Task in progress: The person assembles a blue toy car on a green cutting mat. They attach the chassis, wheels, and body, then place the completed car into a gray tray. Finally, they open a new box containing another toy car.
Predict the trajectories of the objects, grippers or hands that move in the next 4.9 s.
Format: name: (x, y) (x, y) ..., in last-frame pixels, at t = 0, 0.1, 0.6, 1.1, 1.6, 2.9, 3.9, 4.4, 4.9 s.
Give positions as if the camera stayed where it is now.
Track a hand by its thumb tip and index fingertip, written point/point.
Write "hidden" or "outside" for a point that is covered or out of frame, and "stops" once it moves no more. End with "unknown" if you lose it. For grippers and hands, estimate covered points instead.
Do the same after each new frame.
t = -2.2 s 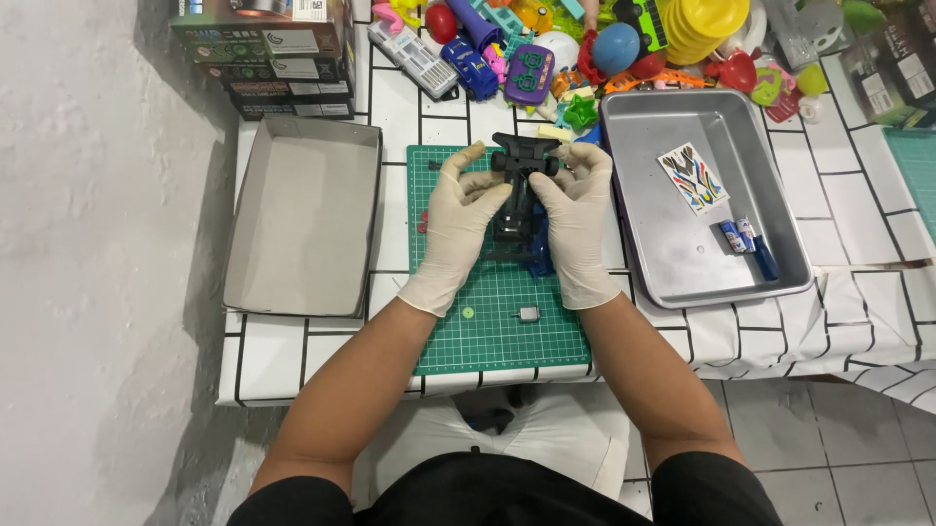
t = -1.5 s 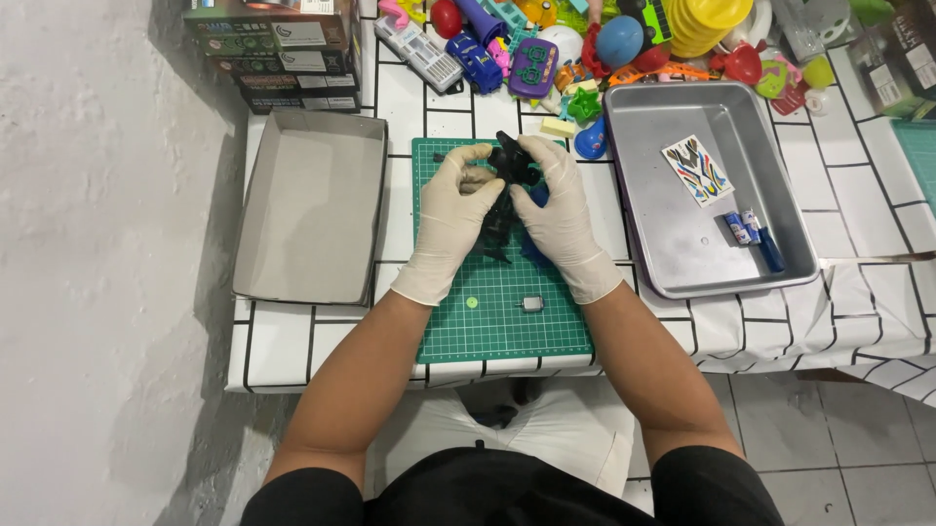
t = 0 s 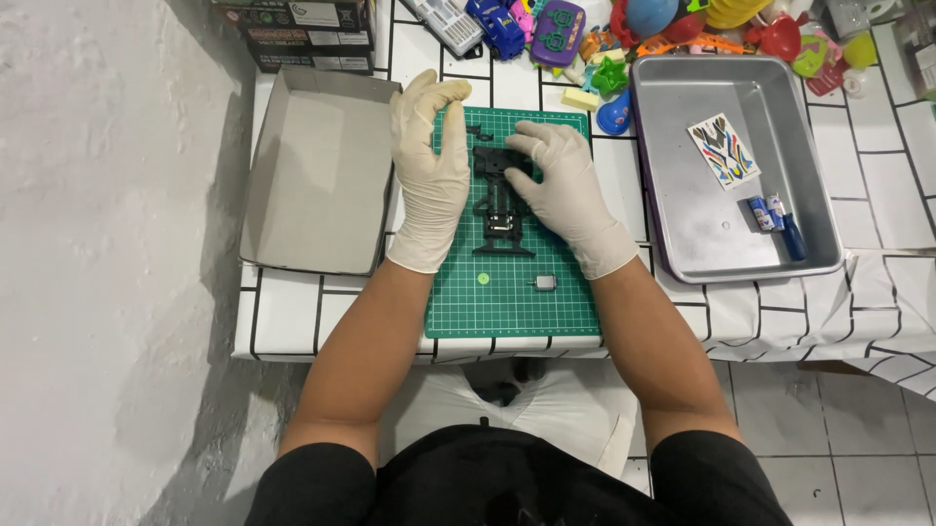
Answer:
small black plastic clip: (472, 129) (472, 129) (472, 129) (472, 129) (472, 129) (476, 131) (499, 178) (501, 182) hidden
left hand: (450, 106)/(467, 94) (454, 108)/(471, 100) (466, 117)/(423, 64) (457, 121)/(469, 98) (455, 138)/(477, 118) (454, 127)/(465, 123) (495, 202)/(506, 147) (497, 204)/(494, 189) (495, 205)/(494, 192)
right hand: (508, 171)/(507, 141) (533, 146)/(533, 129) (615, 138)/(617, 159) (581, 163)/(568, 150) (578, 166)/(568, 150) (569, 152)/(559, 142) (510, 188)/(508, 179) (513, 193)/(507, 182) (519, 193)/(509, 186)

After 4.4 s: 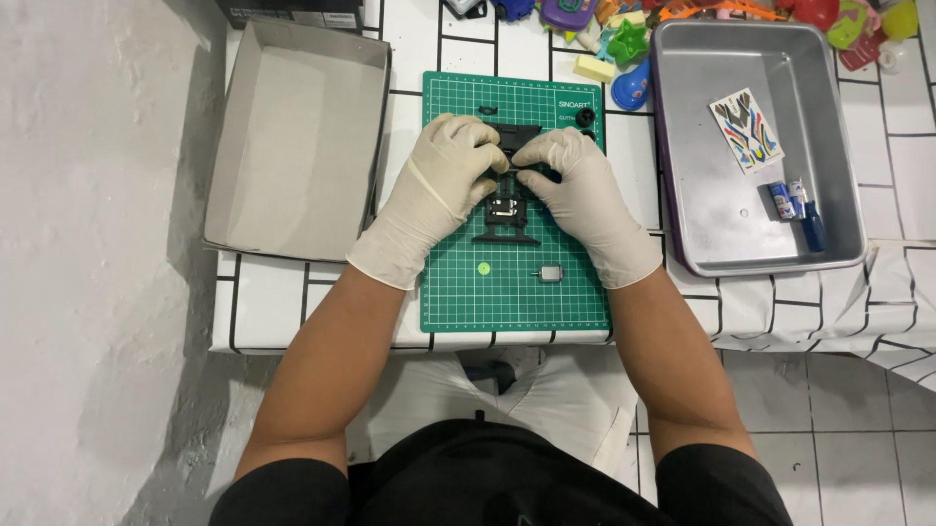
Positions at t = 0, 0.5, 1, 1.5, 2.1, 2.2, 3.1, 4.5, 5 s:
small silver motor: (550, 273) (550, 273) (550, 273) (550, 273) (550, 273) (550, 273) (550, 273) (548, 274) (571, 225)
left hand: (500, 187)/(498, 169) (498, 187)/(499, 173) (501, 180)/(501, 162) (500, 186)/(498, 167) (499, 187)/(504, 148) (499, 186)/(505, 147) (476, 142)/(490, 126) (481, 189)/(492, 185) (491, 205)/(499, 178)
right hand: (520, 176)/(514, 164) (527, 176)/(516, 168) (531, 177)/(517, 172) (516, 183)/(511, 170) (513, 180)/(506, 172) (514, 176)/(508, 168) (605, 118)/(604, 117) (551, 290)/(553, 265) (559, 241)/(569, 208)

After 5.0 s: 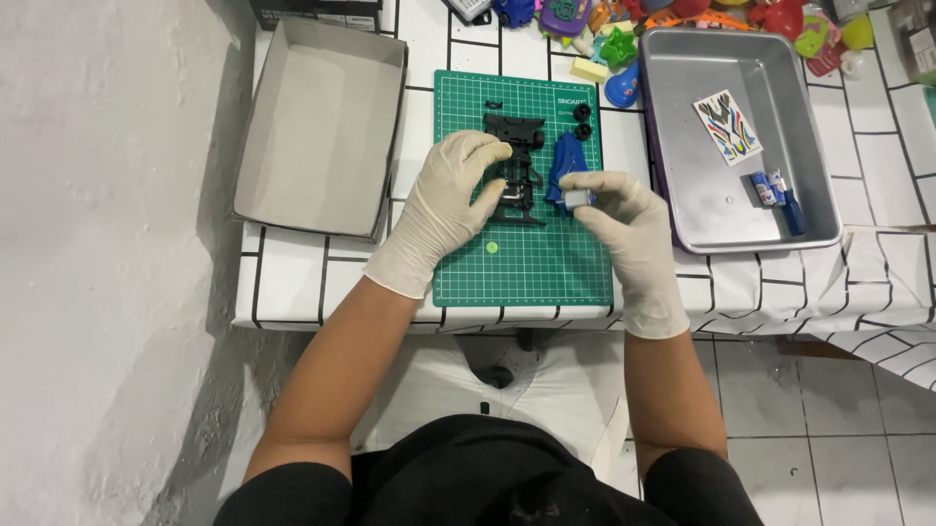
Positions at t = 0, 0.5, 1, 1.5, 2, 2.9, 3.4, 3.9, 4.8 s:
small silver motor: (576, 197) (525, 176) (510, 186) (511, 186) (509, 188) (511, 189) (520, 191) stops
left hand: (502, 181)/(510, 155) (510, 207)/(519, 150) (506, 210)/(516, 160) (507, 207)/(512, 171) (508, 206)/(511, 171) (501, 208)/(512, 172) (467, 152)/(487, 131) (506, 128)/(512, 105) (408, 269)/(402, 266)
right hand: (566, 209)/(574, 179) (525, 187)/(523, 159) (516, 192)/(510, 175) (518, 194)/(507, 177) (522, 195)/(514, 185) (524, 193)/(517, 184) (583, 165)/(581, 162) (498, 255)/(495, 243) (605, 139)/(593, 130)

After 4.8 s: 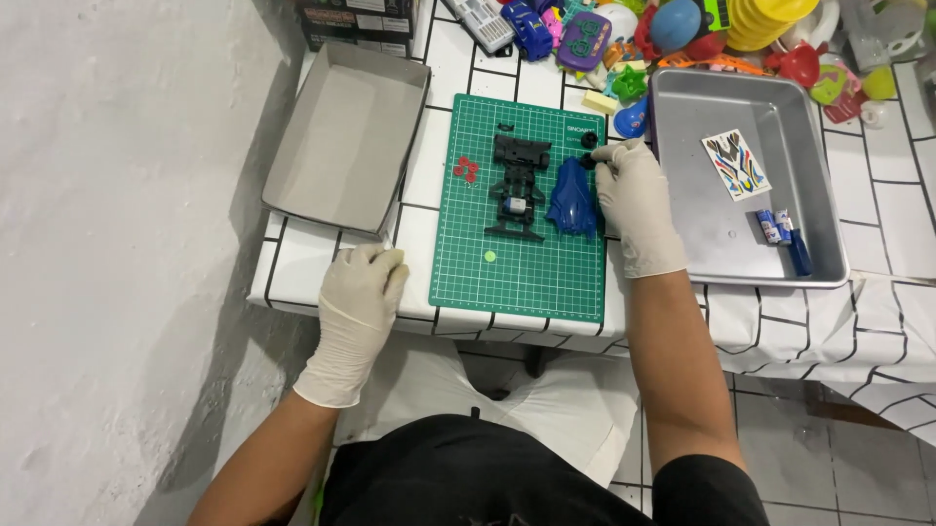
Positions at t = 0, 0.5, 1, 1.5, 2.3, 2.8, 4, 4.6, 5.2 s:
black toy car chassis: (518, 188) (518, 188) (518, 188) (518, 188) (518, 188) (518, 188) (502, 218) (491, 225) (483, 220)
small silver motor: (516, 206) (516, 206) (516, 206) (516, 206) (516, 206) (516, 206) (518, 225) (504, 226) (506, 222)
black toy wheel: (588, 161) (589, 159) (594, 141) (581, 135) (568, 139) (566, 148) (634, 148) (620, 232) (568, 243)
thin metal axle: hidden hidden (453, 234) (540, 126) (549, 135) (547, 143) (617, 138) (591, 214) (536, 234)
left hand: (403, 267)/(397, 264) (388, 274)/(379, 273) (450, 240)/(453, 231) (529, 117)/(534, 119) (534, 125)/(534, 124) (535, 131)/(534, 134) (477, 197)/(475, 142) (479, 239)/(474, 215) (494, 269)/(491, 267)
right hand: (603, 164)/(593, 155) (590, 163)/(589, 145) (596, 153)/(599, 124) (572, 144)/(578, 120) (562, 149)/(567, 119) (559, 157)/(563, 128) (628, 144)/(627, 122) (613, 231)/(616, 210) (556, 246)/(553, 225)

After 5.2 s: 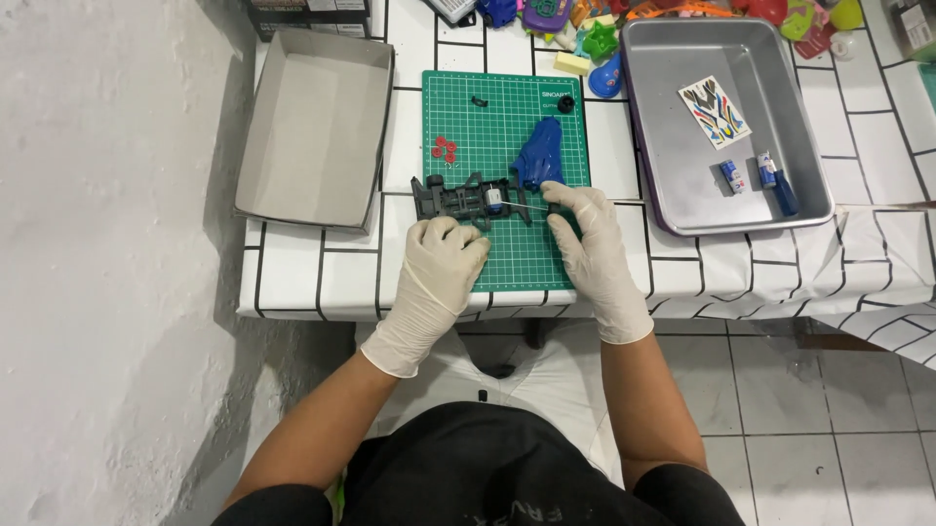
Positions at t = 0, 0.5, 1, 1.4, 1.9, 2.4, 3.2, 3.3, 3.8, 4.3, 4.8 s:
black toy car chassis: (469, 199) (469, 199) (494, 205) (496, 209) (493, 210) (493, 209) (495, 213) (495, 212) (492, 220) (486, 225) (490, 149)
small silver motor: (494, 197) (494, 197) (495, 202) (498, 204) (497, 203) (498, 202) (501, 204) (502, 204) (508, 206) (498, 206) (493, 131)
small light green gear: hidden hidden (499, 179) hidden hidden hidden hidden hidden (512, 191) (491, 189) (478, 115)
black toy wheel: (560, 210) (581, 203) (544, 256) (534, 268) (526, 264) (521, 255) (515, 238) (516, 238) (529, 234) (533, 223) (532, 123)
thin metal axle: (526, 206) (548, 188) (529, 237) (522, 242) (512, 238) (512, 230) (512, 214) (513, 213) (520, 212) (511, 205) (501, 119)
left hand: (488, 247)/(484, 245) (483, 254)/(475, 254) (498, 183)/(500, 180) (495, 188)/(497, 193) (493, 184)/(498, 189) (493, 179)/(496, 186) (497, 184)/(501, 192) (496, 186)/(501, 191) (500, 190)/(504, 196) (490, 190)/(493, 179) (481, 121)/(472, 96)
right hand: (549, 215)/(542, 194) (570, 204)/(570, 183) (532, 266)/(543, 243) (529, 276)/(532, 262) (525, 267)/(522, 257) (520, 256)/(519, 248) (517, 241)/(515, 232) (518, 240)/(517, 231) (530, 239)/(531, 229) (531, 225)/(530, 207) (525, 131)/(531, 109)

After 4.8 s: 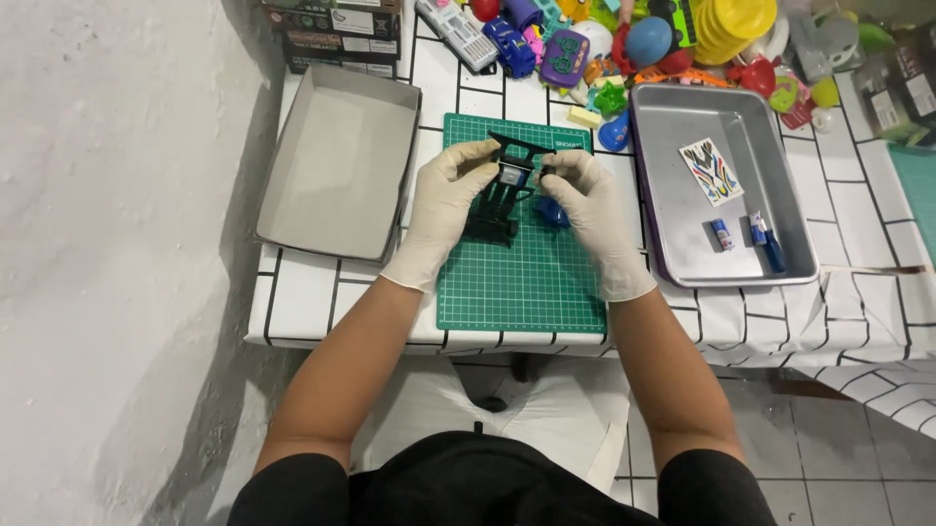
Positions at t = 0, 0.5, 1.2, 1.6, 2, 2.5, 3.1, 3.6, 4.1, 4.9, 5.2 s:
black toy car chassis: (505, 191) (513, 195) (531, 197) (652, 138) (629, 144) (567, 175) (553, 178) (552, 181) (550, 185) (549, 172) (550, 173)
small silver motor: (510, 175) (519, 174) (537, 175) (676, 120) (653, 126) (577, 150) (562, 157) (559, 159) (555, 161) (557, 149) (558, 150)
small light green gear: (499, 161) (505, 163) (528, 160) (674, 101) (650, 106) (567, 139) (547, 146) (545, 149) (541, 152) (544, 137) (545, 137)
black toy wheel: (547, 171) (556, 166) (568, 170) (578, 162) (588, 154) (600, 143) (587, 151) stops
black toy wheel: hidden hidden hidden (579, 145) (584, 125) (527, 131) (531, 137) (532, 141) (534, 146) (536, 132) (537, 133)
thin metal axle: (519, 165) (526, 164) (546, 166) (557, 158) (568, 150) (580, 140) (564, 148) (562, 148) (558, 152) (559, 139) (560, 140)
left hand: (501, 166)/(493, 143) (506, 166)/(499, 149) (526, 162)/(518, 145) (584, 140)/(582, 122) (585, 133)/(579, 123) (521, 136)/(529, 117) (530, 144)/(531, 119) (530, 149)/(529, 125) (534, 150)/(531, 128) (542, 162)/(537, 146) (543, 162)/(538, 148)
right hand: (540, 178)/(546, 157) (552, 171)/(558, 151) (555, 177)/(574, 158) (691, 127)/(695, 125) (666, 128)/(674, 127) (592, 148)/(607, 137) (578, 152)/(595, 143) (573, 153)/(592, 143) (569, 155)/(588, 146) (587, 144)/(585, 140) (615, 140)/(602, 135)

